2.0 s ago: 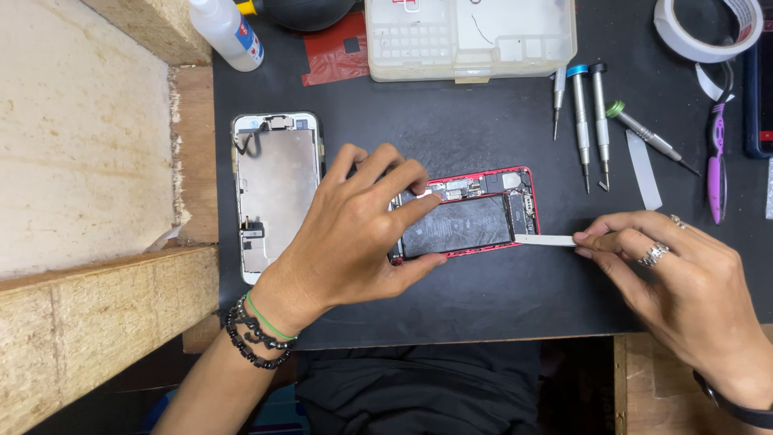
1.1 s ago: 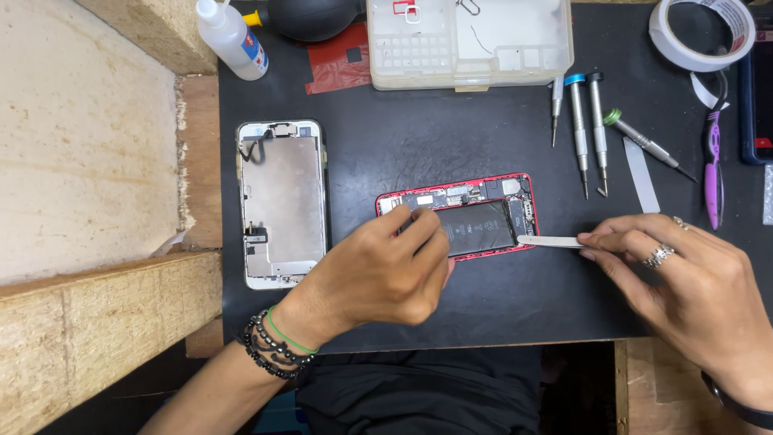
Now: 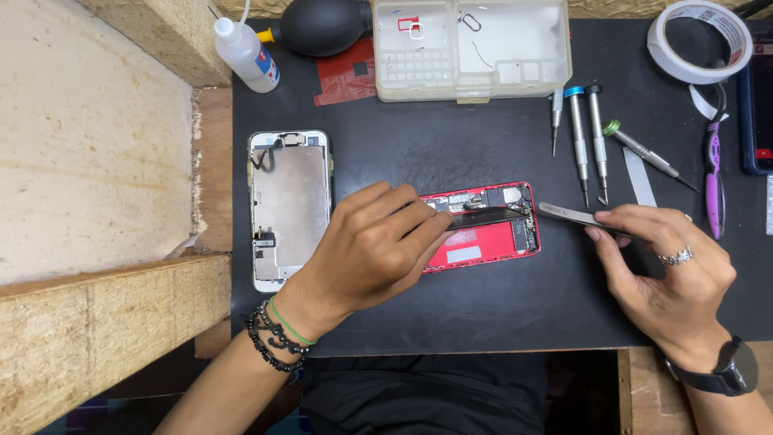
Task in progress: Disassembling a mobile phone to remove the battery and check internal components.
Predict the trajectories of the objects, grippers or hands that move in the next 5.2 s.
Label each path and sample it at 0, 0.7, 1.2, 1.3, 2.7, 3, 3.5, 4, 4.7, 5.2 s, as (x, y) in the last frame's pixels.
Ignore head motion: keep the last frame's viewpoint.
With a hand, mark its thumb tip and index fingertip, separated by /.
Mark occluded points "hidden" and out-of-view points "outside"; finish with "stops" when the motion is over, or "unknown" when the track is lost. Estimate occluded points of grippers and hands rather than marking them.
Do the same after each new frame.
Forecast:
red phone housing: (465, 232) (465, 232) (465, 232) (465, 232) (465, 232) (465, 232) (465, 232) (462, 224) (462, 209) (465, 211)
black phone battery: (477, 217) (479, 197) (243, 191) (254, 204) (285, 197) (287, 197) (285, 167) stops
metal tweezers: (585, 219) (591, 211) (577, 206) (580, 205) (624, 175) (713, 136) (678, 114) (679, 115) (679, 111) (675, 108)
left hand: (450, 216)/(439, 223) (432, 201)/(439, 205) (234, 258)/(230, 223) (249, 256)/(249, 229) (295, 226)/(294, 212) (303, 227)/(299, 212) (423, 283)/(397, 184) (416, 269)/(416, 166) (406, 252)/(431, 137) (387, 164)/(407, 168)
right hand: (595, 220)/(612, 223) (603, 215)/(606, 210) (594, 214)/(598, 203) (594, 213)/(598, 202) (647, 195)/(633, 178) (730, 161)/(716, 138) (688, 140)/(681, 121) (693, 135)/(687, 114) (688, 127)/(687, 115) (690, 120)/(690, 120)

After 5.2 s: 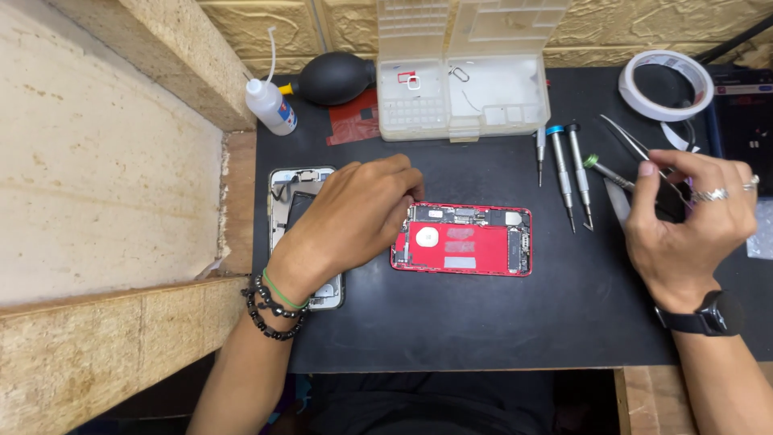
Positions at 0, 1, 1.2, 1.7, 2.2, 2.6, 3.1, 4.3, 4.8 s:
red phone housing: (461, 239) (461, 235) (464, 234) (464, 236) (462, 239) (462, 235) (466, 238) (441, 266) (442, 263)
green-capped screwdriver: (615, 178) (615, 178) (615, 178) (621, 179) (626, 161) (643, 175) (591, 169) (573, 188) (567, 188)
left hand: (393, 198)/(410, 201) (401, 221)/(405, 201) (396, 202)/(409, 199) (397, 192)/(408, 202) (391, 194)/(408, 202) (389, 224)/(405, 201) (401, 273)/(413, 201) (403, 228)/(433, 189) (405, 246)/(436, 190)
right hand: (657, 160)/(657, 160) (671, 160)/(675, 161) (663, 164)/(662, 159) (625, 183)/(617, 156) (642, 171)/(635, 141) (652, 175)/(674, 132) (596, 169)/(650, 147) (574, 189)/(625, 175) (576, 185)/(630, 170)

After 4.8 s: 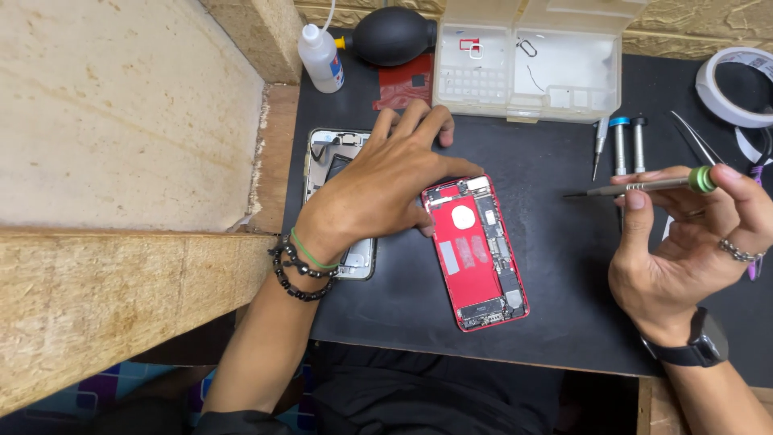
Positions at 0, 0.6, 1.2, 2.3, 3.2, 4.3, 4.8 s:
red phone housing: (476, 253) (487, 241) (489, 238) (479, 232) stops
green-capped screwdriver: (643, 186) (623, 146) (615, 146) (622, 148) (624, 150) (564, 134) (556, 139)
left hand: (441, 230)/(483, 175) (453, 180)/(468, 169) (458, 184)/(465, 171) (465, 173)/(455, 164) (449, 165)/(447, 171) stops
right hand: (641, 186)/(716, 175) (621, 147)/(699, 123) (592, 154)/(675, 121) (602, 153)/(697, 124) (601, 153)/(705, 125) (537, 142)/(633, 96) (527, 151)/(613, 111)

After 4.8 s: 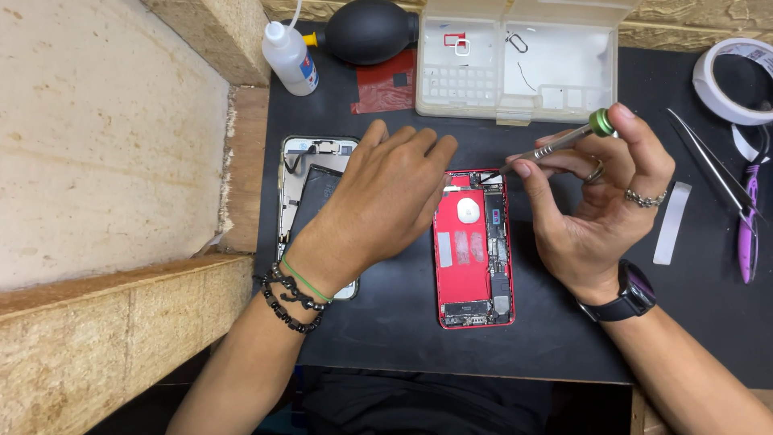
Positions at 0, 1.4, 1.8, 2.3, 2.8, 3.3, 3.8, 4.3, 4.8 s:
green-capped screwdriver: (553, 147) (606, 143) (520, 167) (518, 165) (517, 163) (517, 163) (573, 163) (566, 158) (577, 155)
left hand: (434, 172)/(435, 173) (416, 174)/(427, 180) (417, 177)/(426, 180) (422, 175)/(428, 176) (423, 174)/(427, 176) (420, 172)/(427, 177) (449, 197)/(438, 174) (448, 184)/(437, 179) (447, 185)/(434, 183)
right hand: (521, 158)/(617, 119) (586, 144)/(691, 113) (495, 177)/(578, 147) (496, 173)/(572, 146) (494, 172)/(570, 143) (494, 172)/(570, 143) (542, 165)/(645, 140) (544, 158)/(641, 132) (553, 159)/(650, 129)

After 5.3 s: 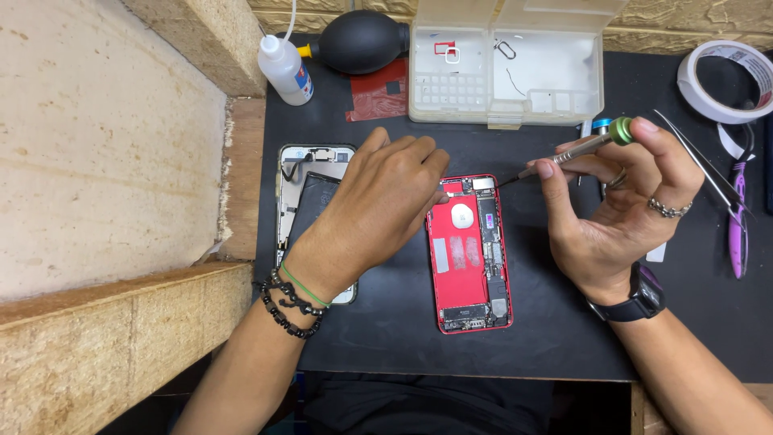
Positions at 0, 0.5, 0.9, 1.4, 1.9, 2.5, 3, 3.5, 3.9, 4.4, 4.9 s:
green-capped screwdriver: (568, 155) (579, 157) (579, 198) (586, 260) (587, 267) (568, 277) (563, 278) (561, 280) (562, 286) (560, 294) (563, 298)
left hand: (441, 187)/(427, 188) (429, 185)/(423, 189) (436, 192)/(427, 187) (459, 227)/(467, 201) (453, 222)/(464, 199) (481, 265)/(488, 219) (472, 257)/(470, 223) (473, 259)/(468, 225) (472, 258)/(464, 223) (468, 249)/(470, 205) (468, 239)/(453, 204)
right hand: (546, 156)/(617, 134) (558, 156)/(655, 134) (552, 198)/(655, 166) (560, 250)/(656, 240) (564, 260)/(662, 260) (533, 278)/(636, 287) (533, 273)/(631, 287) (533, 279)/(633, 292) (532, 285)/(632, 297) (532, 297)/(608, 298) (535, 303)/(554, 290)

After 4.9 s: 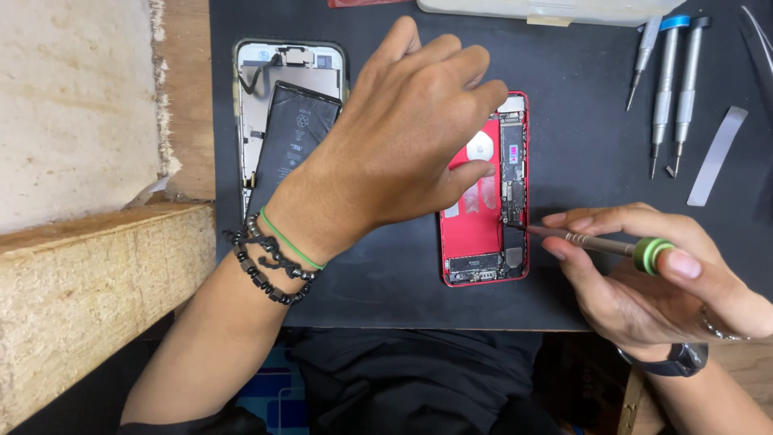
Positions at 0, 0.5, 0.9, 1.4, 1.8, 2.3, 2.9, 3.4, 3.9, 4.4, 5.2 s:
green-capped screwdriver: (586, 242) (617, 238) (616, 223) (603, 228) (590, 236) (589, 238) (578, 251) (582, 244) stops
right hand: (550, 246)/(577, 231) (586, 219)/(730, 246) (574, 215)/(724, 247) (567, 227)/(708, 257) (550, 232)/(580, 232) (556, 237)/(663, 245) (543, 254)/(659, 295) (548, 249)/(658, 273) (555, 248)/(675, 272) (550, 238)/(670, 272) (539, 242)/(670, 281)

